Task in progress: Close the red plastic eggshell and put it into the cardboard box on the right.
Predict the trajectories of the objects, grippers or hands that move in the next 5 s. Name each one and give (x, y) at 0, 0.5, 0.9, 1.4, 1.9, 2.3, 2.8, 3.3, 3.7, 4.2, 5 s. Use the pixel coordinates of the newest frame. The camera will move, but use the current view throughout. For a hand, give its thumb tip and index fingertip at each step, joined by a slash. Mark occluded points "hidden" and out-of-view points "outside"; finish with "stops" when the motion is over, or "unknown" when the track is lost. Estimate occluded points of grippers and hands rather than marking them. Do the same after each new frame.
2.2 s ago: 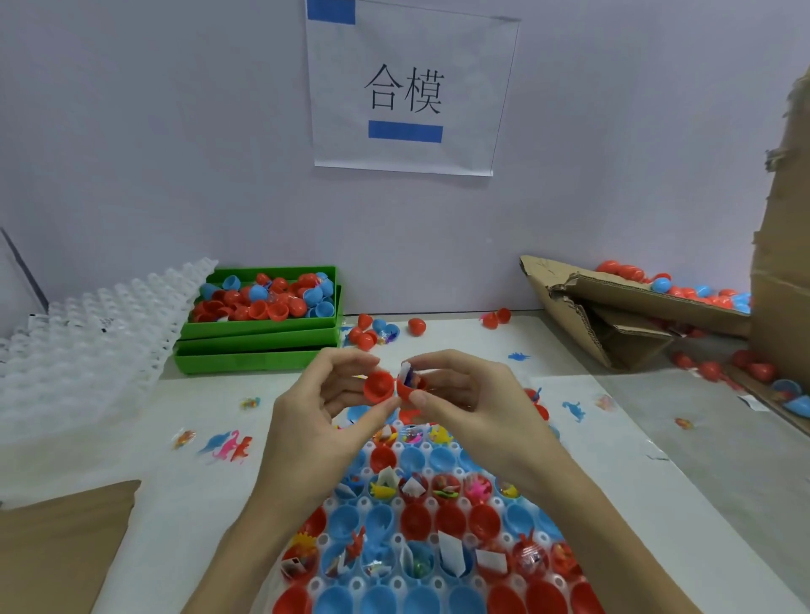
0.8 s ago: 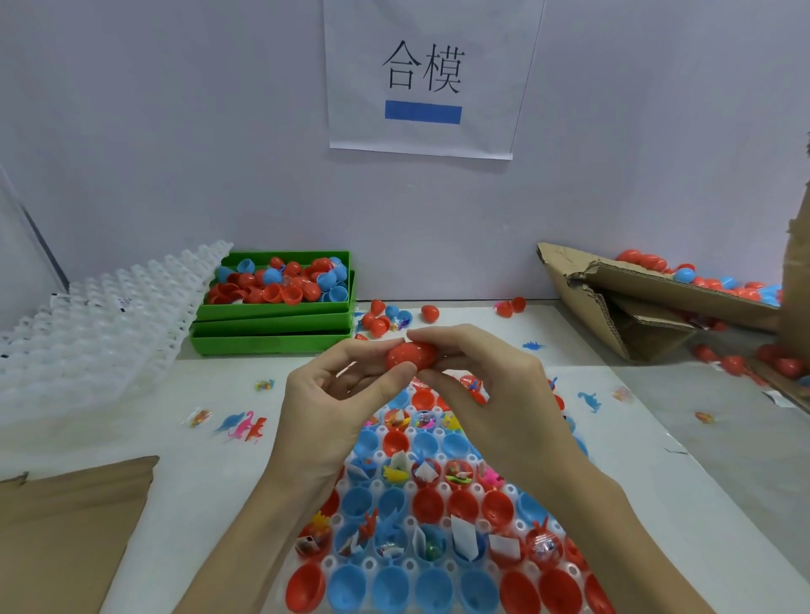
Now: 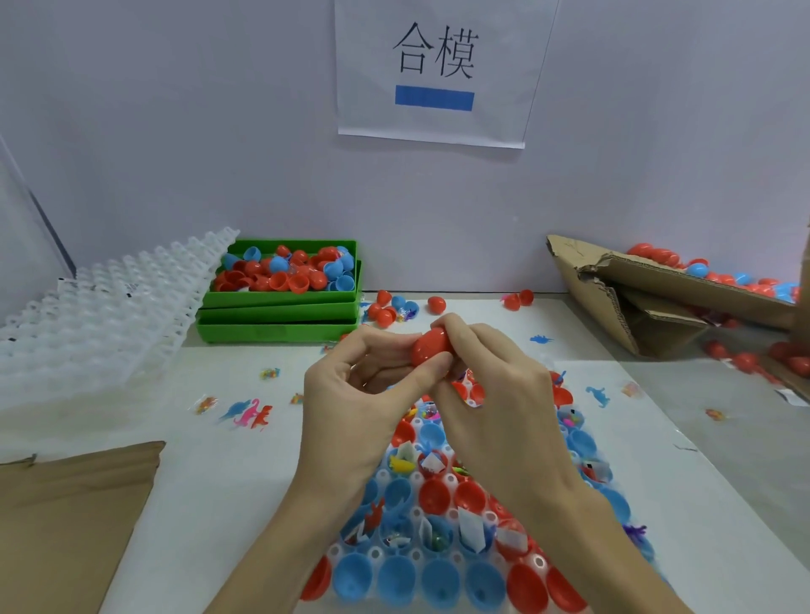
red plastic eggshell: (430, 347) (422, 348) (423, 352) (428, 358) (479, 299) (531, 259) (442, 373) (453, 377) (443, 356) stops
left hand: (445, 362)/(425, 336) (428, 355)/(413, 292) (431, 361)/(432, 302) (442, 361)/(445, 317) (370, 331)/(398, 313) (368, 336)/(388, 345) (453, 403)/(444, 322) (461, 395)/(463, 335) (454, 368)/(452, 307) (441, 375)/(453, 318) (419, 352)/(432, 331)
right hand: (434, 369)/(441, 321) (413, 373)/(395, 323) (432, 357)/(388, 327) (438, 353)/(390, 333) (483, 284)/(458, 302) (531, 244)/(524, 252) (441, 376)/(416, 344) (464, 380)/(430, 344) (456, 373)/(435, 332) (446, 371)/(433, 332) (427, 379)/(438, 323)

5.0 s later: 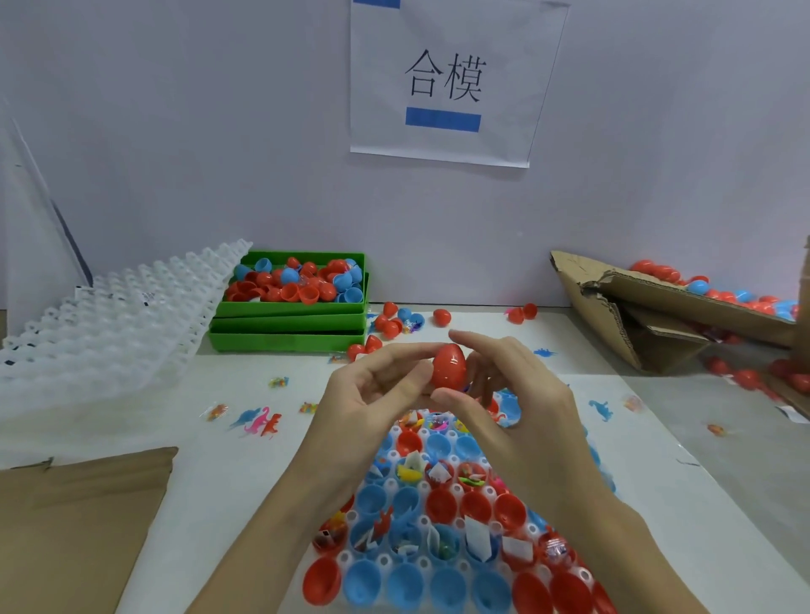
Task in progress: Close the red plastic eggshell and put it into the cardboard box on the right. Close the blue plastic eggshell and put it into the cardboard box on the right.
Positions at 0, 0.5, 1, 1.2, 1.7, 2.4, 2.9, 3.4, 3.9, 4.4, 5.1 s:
red plastic eggshell: (449, 368) (448, 385) (488, 326) (574, 248) hidden hidden hidden hidden hidden hidden hidden
blue plastic eggshell with yellow toy: (390, 387) (390, 387) (390, 387) (390, 387) (390, 387) (390, 387) (390, 387) (390, 387) (388, 376) (446, 383) (451, 388)
left hand: (430, 364)/(442, 343) (443, 372)/(447, 371) (352, 327)/(407, 340) (340, 330)/(397, 360) (347, 332)/(401, 369) (361, 340)/(404, 377) (347, 376)/(365, 376) (373, 373)/(383, 401) (397, 392)/(380, 380) (441, 402)/(426, 356) (448, 402)/(455, 359)
right hand: (438, 390)/(448, 337) (434, 407)/(460, 379) (479, 346)/(486, 299) (566, 253)/(583, 234) (597, 275)/(593, 264) (511, 378)/(499, 370) (546, 359)/(524, 358) (537, 364)/(513, 366) (510, 376)/(490, 368) (468, 400)/(458, 384) (461, 399)/(453, 374)

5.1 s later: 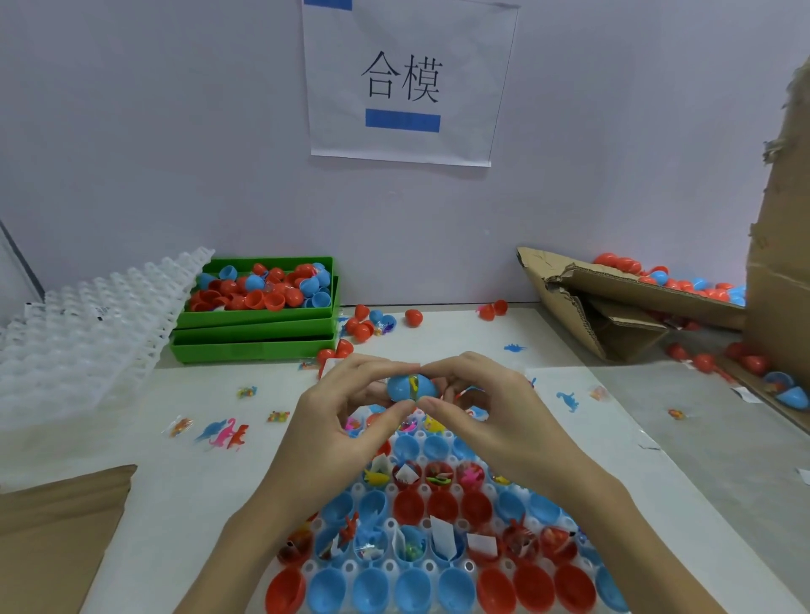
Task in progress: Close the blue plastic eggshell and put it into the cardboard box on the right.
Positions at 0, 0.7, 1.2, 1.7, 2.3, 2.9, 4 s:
left hand: (409, 403)/(415, 360) (397, 398)/(407, 386) (396, 377)/(392, 364) (382, 381)/(384, 379) (399, 385)/(391, 372) (386, 382)/(389, 371) (390, 384)/(393, 368)
right hand: (423, 400)/(414, 375) (414, 401)/(411, 381) (416, 398)/(413, 374) (411, 401)/(409, 380) (413, 394)/(411, 368) (415, 384)/(408, 364) (407, 392)/(404, 370)

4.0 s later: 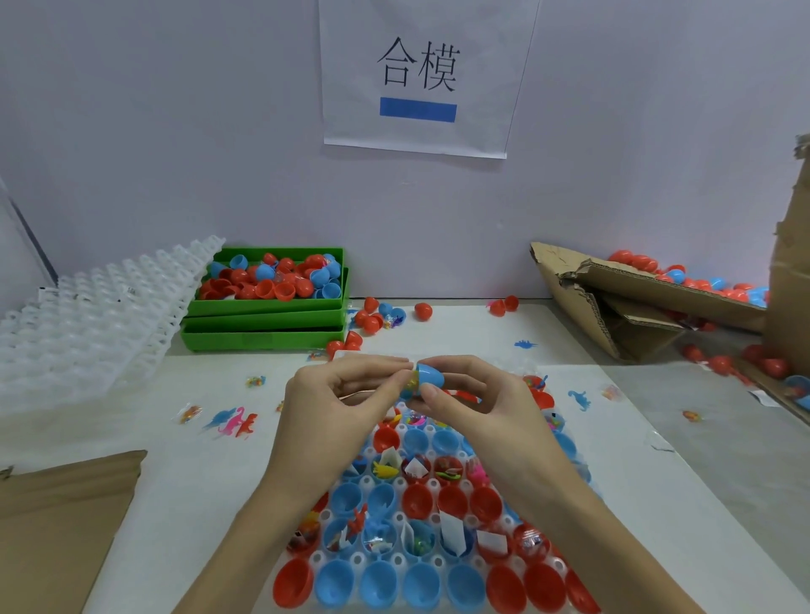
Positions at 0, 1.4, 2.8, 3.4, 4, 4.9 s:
blue plastic eggshell with yellow toy: (419, 380) (406, 396) (411, 397) (409, 376) (412, 380) (427, 375)
left hand: (402, 376)/(405, 361) (399, 367)/(396, 364) (394, 362)/(403, 370) (384, 348)/(392, 350) (403, 391)/(413, 363) (423, 399)/(415, 352)
right hand: (419, 385)/(416, 363) (417, 389)/(410, 374) (416, 391)/(428, 389) (419, 394)/(415, 374) (418, 396)/(416, 358) (413, 394)/(423, 344)

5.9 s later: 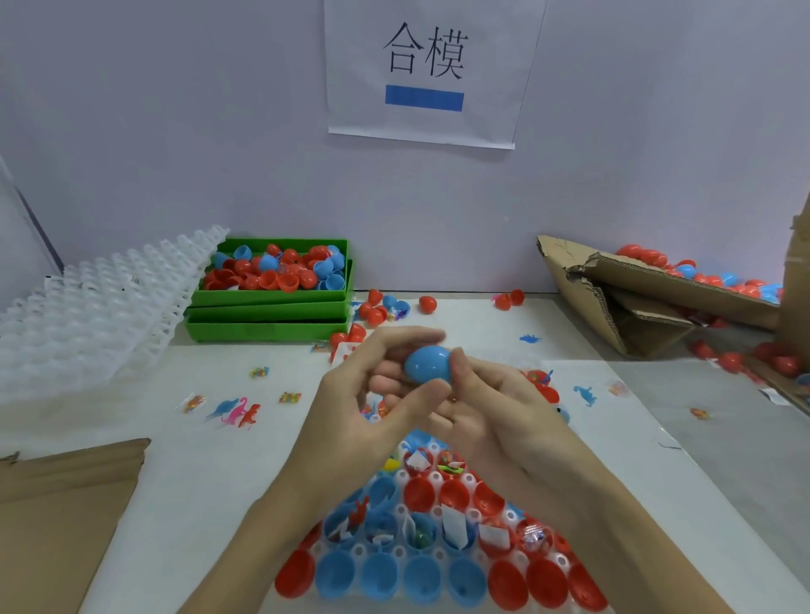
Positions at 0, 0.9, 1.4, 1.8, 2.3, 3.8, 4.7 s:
blue plastic eggshell with yellow toy: (429, 366) (435, 368) (429, 368) (559, 228) hidden hidden hidden
blue plastic eggshell: hidden hidden hidden (392, 379) (392, 379) (407, 366) (405, 357)
left hand: (446, 375)/(442, 336) (424, 351)/(426, 345) (413, 364)/(422, 365) (358, 335)/(384, 365) (322, 328)/(353, 352) (410, 382)/(399, 350) (410, 367)/(402, 332)
right hand: (444, 352)/(389, 361) (412, 388)/(431, 341) (422, 394)/(421, 342) (556, 224)/(539, 232) (479, 324)/(469, 325) (432, 343)/(424, 356) (413, 365)/(415, 338)

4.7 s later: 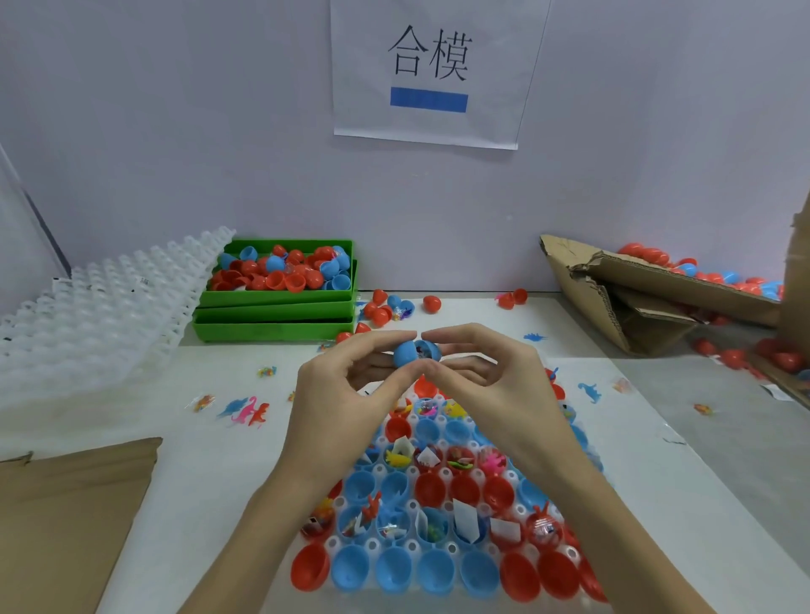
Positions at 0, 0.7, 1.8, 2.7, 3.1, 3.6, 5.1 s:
blue plastic eggshell: (416, 354) (418, 345) (414, 345) (416, 347) (416, 347) (426, 361) (496, 287)
left hand: (422, 364)/(413, 330) (399, 346)/(410, 315) (406, 355)/(405, 314) (414, 363)/(410, 319) (416, 371)/(410, 323) (420, 385)/(411, 344) (422, 354)/(392, 309)
right hand: (424, 362)/(426, 336) (429, 358)/(424, 329) (428, 348)/(420, 329) (430, 350)/(418, 327) (412, 362)/(413, 323) (413, 372)/(408, 360) (496, 286)/(493, 279)

